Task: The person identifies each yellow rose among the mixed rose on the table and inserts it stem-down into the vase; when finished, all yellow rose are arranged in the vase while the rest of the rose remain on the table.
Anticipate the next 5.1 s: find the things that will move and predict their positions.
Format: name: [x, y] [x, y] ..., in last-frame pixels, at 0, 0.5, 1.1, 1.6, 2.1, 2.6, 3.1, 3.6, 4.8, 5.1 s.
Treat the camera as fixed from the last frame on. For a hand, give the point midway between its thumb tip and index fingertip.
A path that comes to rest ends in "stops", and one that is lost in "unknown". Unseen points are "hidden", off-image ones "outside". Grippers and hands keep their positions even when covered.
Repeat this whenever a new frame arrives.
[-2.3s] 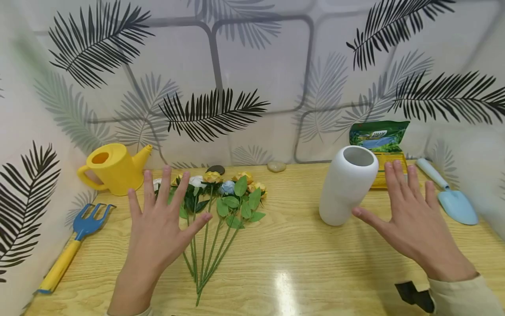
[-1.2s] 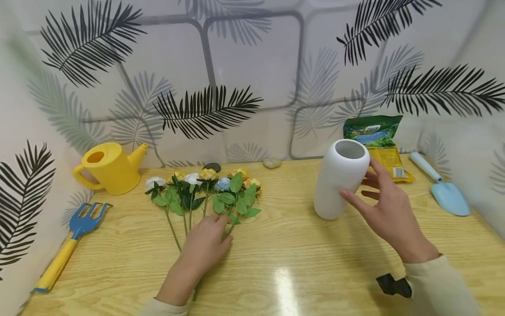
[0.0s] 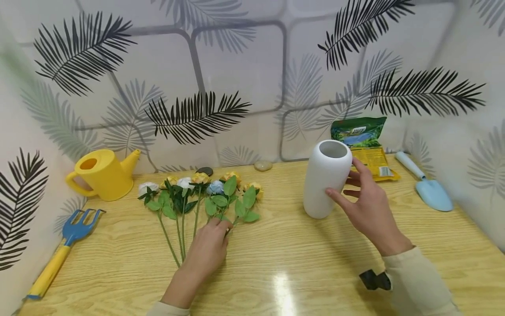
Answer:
yellow rose: [239, 216] [254, 190] [304, 125] [347, 72] [369, 56] [364, 56] [360, 94] [357, 109] [349, 139] [345, 145]
left hand: [233, 227] [249, 203] [294, 150] [330, 109] [353, 92] [350, 91] [343, 122] [339, 136] [327, 141] [322, 140]

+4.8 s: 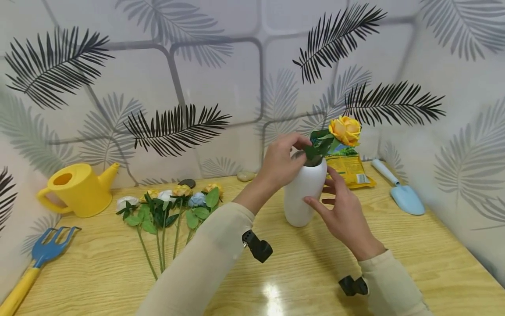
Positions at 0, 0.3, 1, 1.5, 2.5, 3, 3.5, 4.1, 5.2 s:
yellow rose: [208, 203] [208, 203] [208, 203] [208, 203] [200, 218] [205, 219] [214, 223] [228, 198] [285, 118]
left hand: [304, 150] [299, 149] [250, 170] [215, 208] [209, 225] [213, 227] [219, 221] [236, 199] [283, 129]

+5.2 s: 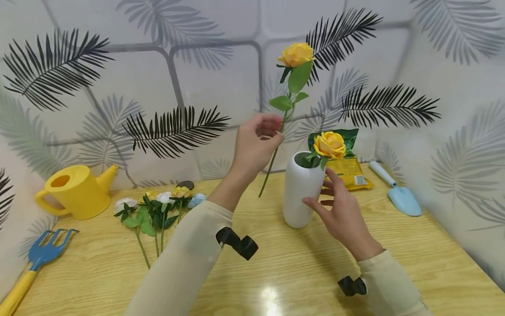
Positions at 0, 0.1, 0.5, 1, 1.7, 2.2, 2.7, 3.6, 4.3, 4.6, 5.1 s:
yellow rose: [285, 120] [289, 111] [302, 92] [314, 88] [310, 125] [314, 129] [319, 129] [320, 130] [315, 136] stops
left hand: [281, 131] [286, 125] [300, 103] [310, 101] [306, 138] [307, 147] [307, 150] [305, 149] [300, 150] [286, 150] [230, 170]

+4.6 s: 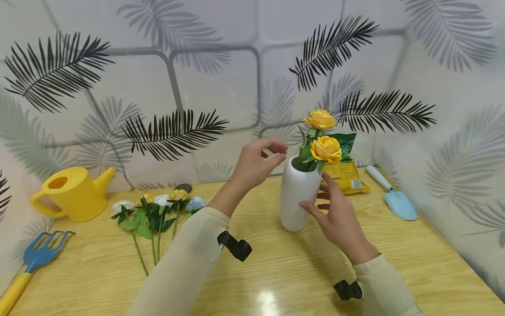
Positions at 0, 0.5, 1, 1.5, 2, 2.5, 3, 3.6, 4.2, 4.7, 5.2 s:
yellow rose: [177, 219] [177, 219] [177, 219] [173, 222] [173, 220] [171, 214] [204, 180] [261, 129] [282, 85] [294, 80] [290, 72]
left hand: [284, 154] [227, 173] [186, 205] [186, 219] [187, 217] [187, 209] [215, 176] [265, 129] [283, 88] [294, 82] [292, 77]

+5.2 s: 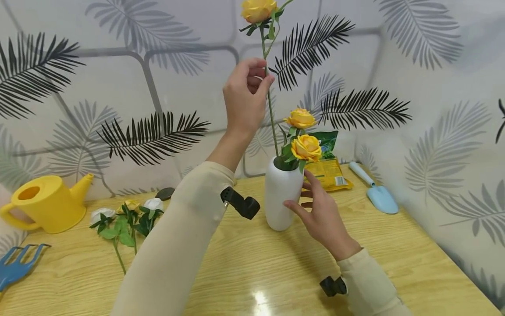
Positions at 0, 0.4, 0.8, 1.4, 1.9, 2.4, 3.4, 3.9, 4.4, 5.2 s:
yellow rose: [267, 72] [275, 102] [278, 119] [276, 136] [275, 142] [275, 143] [277, 153] stops
left hand: [271, 77] [278, 104] [280, 124] [276, 141] [275, 148] [275, 149] [274, 158] [245, 173] [163, 199] [145, 228]

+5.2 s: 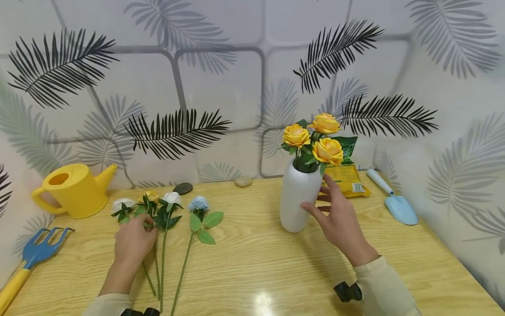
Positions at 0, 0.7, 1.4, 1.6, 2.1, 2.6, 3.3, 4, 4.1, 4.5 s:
yellow rose: [152, 226] [153, 226] [149, 216] [149, 211] [182, 189] [217, 173] [264, 148] [293, 112] [295, 106] [298, 93]
left hand: [163, 221] [164, 221] [160, 211] [160, 208] [189, 188] [221, 174] [261, 147] [287, 115] [288, 110] [290, 95]

